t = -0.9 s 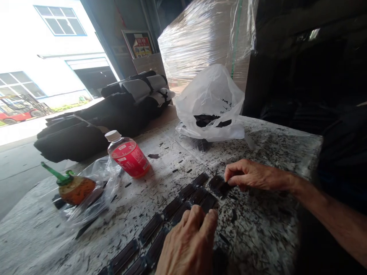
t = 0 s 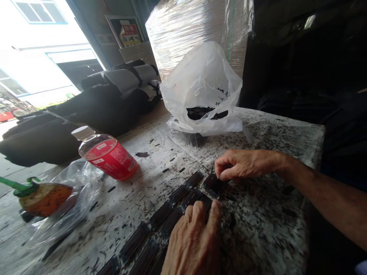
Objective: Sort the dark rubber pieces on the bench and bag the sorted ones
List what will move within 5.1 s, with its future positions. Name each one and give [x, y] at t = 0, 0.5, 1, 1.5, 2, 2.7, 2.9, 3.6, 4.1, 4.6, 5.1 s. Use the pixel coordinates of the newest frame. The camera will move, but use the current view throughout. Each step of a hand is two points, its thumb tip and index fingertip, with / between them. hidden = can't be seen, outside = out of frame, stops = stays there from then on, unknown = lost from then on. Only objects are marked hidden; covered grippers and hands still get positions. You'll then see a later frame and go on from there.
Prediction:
small stack of dark rubber pieces: [217, 186] [217, 184] [217, 184] [219, 184] [218, 187] [218, 187] [217, 187] [217, 187] [217, 189] [219, 188] [227, 199]
left hand: [200, 237]/[216, 204] [199, 236]/[217, 204] [200, 237]/[220, 201] [201, 234]/[218, 202] [204, 234]/[219, 203] [199, 234]/[217, 203] [200, 232]/[217, 202] [197, 230]/[218, 202] [198, 231]/[217, 202] [198, 231]/[217, 207] [202, 227]/[216, 197]
right hand: [224, 179]/[223, 182] [224, 177]/[224, 179] [226, 179]/[226, 181] [226, 174]/[227, 176] [228, 183]/[229, 186] [229, 185]/[230, 187] [228, 185]/[229, 187] [226, 183]/[228, 186] [226, 184]/[220, 189] [230, 198]/[217, 196] [248, 186]/[229, 181]

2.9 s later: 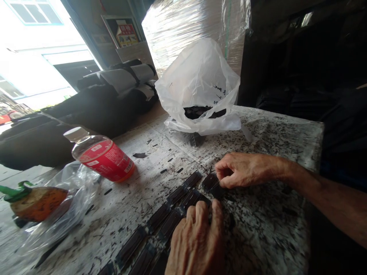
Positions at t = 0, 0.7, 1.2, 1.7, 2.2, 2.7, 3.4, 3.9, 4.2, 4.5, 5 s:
small stack of dark rubber pieces: [216, 188] [215, 188] [215, 190] [217, 189] [226, 201] stops
bunch of black rubber pieces: hidden hidden hidden hidden hidden hidden hidden outside outside [234, 262] [229, 268]
left hand: [199, 234]/[216, 203] [196, 233]/[217, 203] [196, 233]/[216, 203] [197, 233]/[216, 208] [201, 230]/[215, 198] [203, 233]/[215, 198] [208, 235]/[209, 206] unknown
right hand: [227, 185]/[228, 187] [225, 183]/[227, 186] [225, 184]/[219, 189] [230, 199]/[216, 197] [248, 186]/[228, 181] [245, 187]/[223, 186] [229, 222]/[219, 227] outside outside [230, 247]/[226, 247] [234, 262]/[223, 242]

